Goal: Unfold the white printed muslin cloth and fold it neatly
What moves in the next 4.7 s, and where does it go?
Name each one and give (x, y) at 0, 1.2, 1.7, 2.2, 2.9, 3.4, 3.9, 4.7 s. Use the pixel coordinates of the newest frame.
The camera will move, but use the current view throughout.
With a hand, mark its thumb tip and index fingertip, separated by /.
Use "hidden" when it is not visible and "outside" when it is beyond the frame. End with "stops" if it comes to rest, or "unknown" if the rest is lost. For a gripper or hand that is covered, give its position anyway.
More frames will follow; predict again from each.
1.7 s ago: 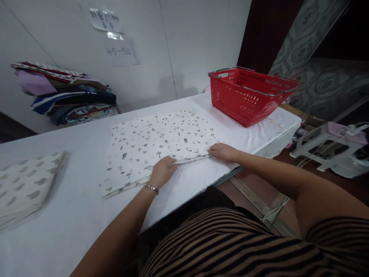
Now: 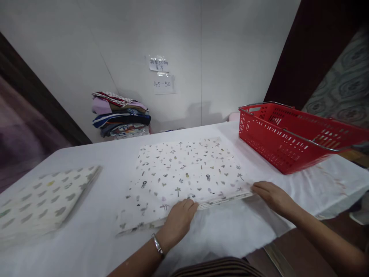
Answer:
white printed muslin cloth: (184, 175) (191, 181) (192, 183) (185, 182) (171, 188) (167, 192) stops
left hand: (188, 213)/(198, 209) (193, 217)/(195, 213) (140, 222)/(148, 217) (112, 236)/(126, 225) (108, 237)/(106, 247) (96, 242)/(102, 245) (113, 242)/(108, 247) (96, 242)/(99, 239)

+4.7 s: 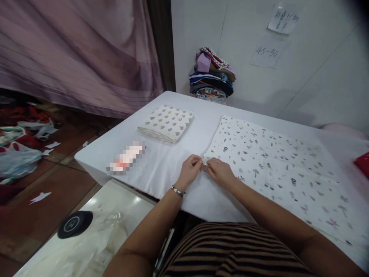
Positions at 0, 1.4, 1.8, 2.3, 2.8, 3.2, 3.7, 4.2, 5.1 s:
left hand: (201, 162)/(201, 161) (201, 162)/(198, 166) (205, 167)/(202, 168) (203, 168)/(199, 165) stops
right hand: (208, 167)/(208, 168) (212, 161)/(214, 164) (213, 162)/(213, 162) (207, 171)/(207, 171) (207, 173)/(205, 173) (206, 170)/(205, 173) (207, 171)/(204, 174) (209, 169)/(206, 173) (209, 172)/(209, 175)

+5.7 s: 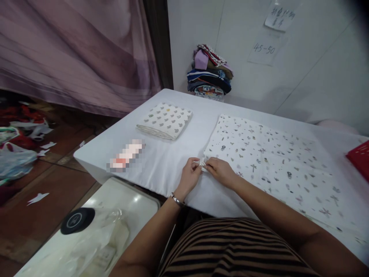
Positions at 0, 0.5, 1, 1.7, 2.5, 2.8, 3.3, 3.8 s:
white printed muslin cloth: (264, 158) (265, 158) (267, 158) (271, 162) stops
left hand: (201, 167)/(200, 161) (202, 164)/(198, 160) (201, 163)/(198, 160) (199, 164)/(197, 161) (199, 163)/(197, 161) (200, 164)/(199, 162) (215, 175)/(216, 174) (217, 173)/(220, 172)
right hand: (205, 166)/(206, 169) (204, 168)/(204, 169) (247, 182)/(241, 179) (245, 184)/(239, 181) stops

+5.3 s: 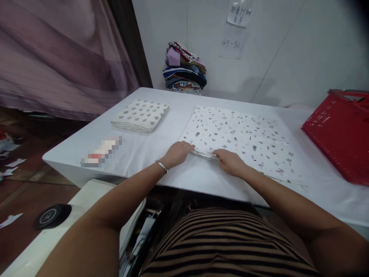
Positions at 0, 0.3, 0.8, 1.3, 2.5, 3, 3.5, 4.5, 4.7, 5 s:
left hand: (185, 151)/(194, 148) (185, 151)/(193, 149) (197, 157)/(199, 154) (207, 165)/(207, 166) (212, 166)/(215, 164) (214, 163)/(214, 164) (214, 162)/(215, 160) (216, 159)/(214, 158) stops
right hand: (221, 161)/(212, 155) (221, 162)/(215, 158) (221, 160)/(215, 157) (222, 157)/(218, 157) (221, 162)/(217, 161) (220, 163)/(217, 163) (221, 166)/(216, 162) (261, 178)/(255, 175) (254, 175)/(249, 173) (253, 173)/(249, 172)

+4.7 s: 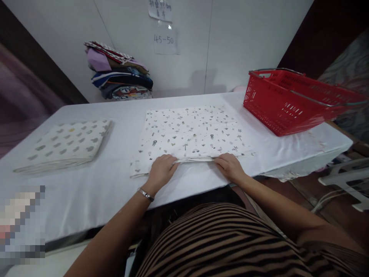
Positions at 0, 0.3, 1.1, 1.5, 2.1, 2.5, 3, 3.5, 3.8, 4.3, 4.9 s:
left hand: (178, 163)/(177, 162) (178, 164)/(177, 163) (178, 164)/(177, 163) (177, 164)/(177, 163) (177, 165)/(177, 163) (177, 165)/(177, 163) (177, 164)/(177, 162) (182, 168)/(181, 166) (183, 168)/(182, 169) (183, 169)/(185, 164) (190, 169)/(194, 166)
right hand: (216, 163)/(213, 162) (215, 161)/(213, 161) (217, 157)/(213, 157) (217, 163)/(213, 162) (216, 152)/(214, 153) (216, 159)/(214, 161) (214, 161)/(214, 161) (221, 159)/(219, 162) (221, 160)/(221, 163) (222, 160)/(214, 158) (222, 164)/(216, 163)

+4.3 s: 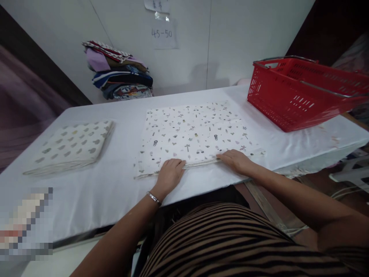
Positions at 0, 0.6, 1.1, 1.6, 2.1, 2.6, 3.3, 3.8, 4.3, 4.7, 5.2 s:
left hand: (183, 169)/(186, 164) (191, 169)/(195, 165) (192, 170)/(194, 167) (195, 167)/(195, 168) (197, 170)/(195, 167) (194, 167)/(193, 169) (195, 168)/(197, 167) (193, 167)/(198, 166) (193, 168)/(198, 166) (193, 168)/(198, 167) (195, 168)/(201, 168)
right hand: (224, 160)/(216, 158) (224, 164)/(218, 162) (209, 166)/(207, 164) (209, 165)/(206, 164) (208, 168)/(206, 166) (208, 165)/(206, 163) (212, 165)/(207, 161) (262, 145)/(263, 151) (258, 147)/(265, 153) (258, 151)/(265, 155) (265, 142)/(266, 143)

